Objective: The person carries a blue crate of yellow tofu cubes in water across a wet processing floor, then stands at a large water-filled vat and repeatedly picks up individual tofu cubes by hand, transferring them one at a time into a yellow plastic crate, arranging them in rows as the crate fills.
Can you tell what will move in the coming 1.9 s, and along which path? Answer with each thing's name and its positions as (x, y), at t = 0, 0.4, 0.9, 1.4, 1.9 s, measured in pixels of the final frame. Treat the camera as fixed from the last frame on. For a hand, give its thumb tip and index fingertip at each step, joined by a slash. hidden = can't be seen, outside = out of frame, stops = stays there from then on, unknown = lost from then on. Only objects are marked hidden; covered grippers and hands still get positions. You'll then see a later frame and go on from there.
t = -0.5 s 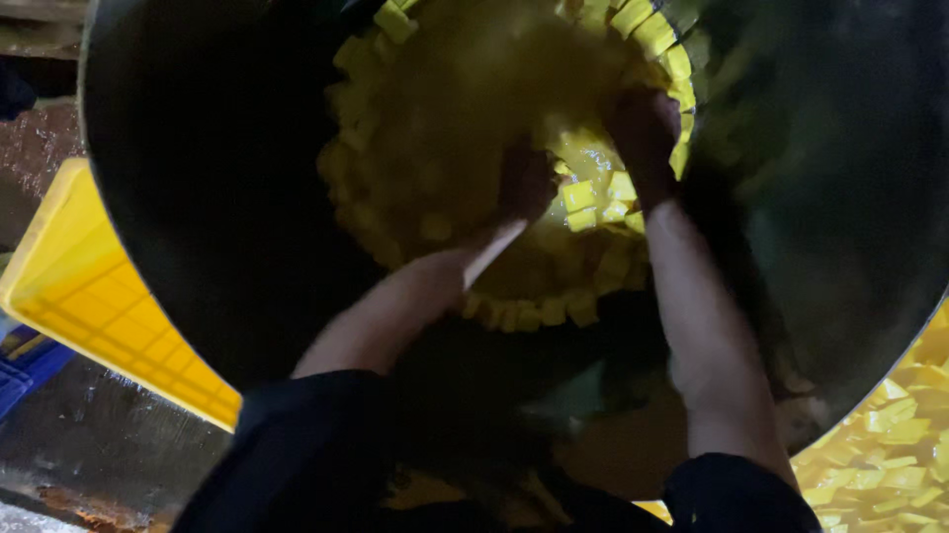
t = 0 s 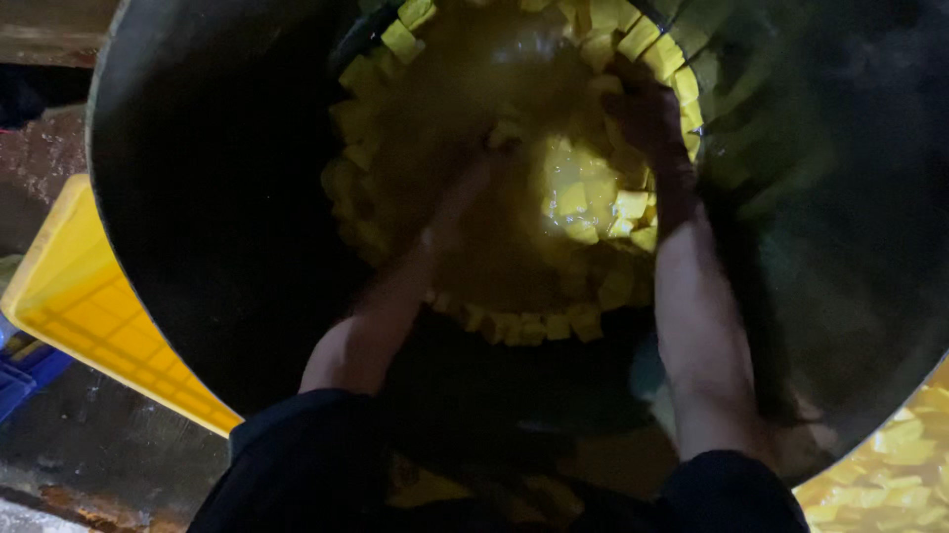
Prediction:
handful of yellow tofu cubes: (506, 133) (516, 139) (493, 122) (468, 103) (339, 102)
left hand: (523, 164)/(515, 129) (531, 135)/(515, 99) (507, 130)/(536, 110) (430, 88)/(455, 67) (258, 85)/(292, 55)
right hand: (605, 90)/(611, 63) (563, 172)/(570, 143) (525, 158)/(539, 128) (563, 75)/(592, 36) (525, 104)/(532, 114)

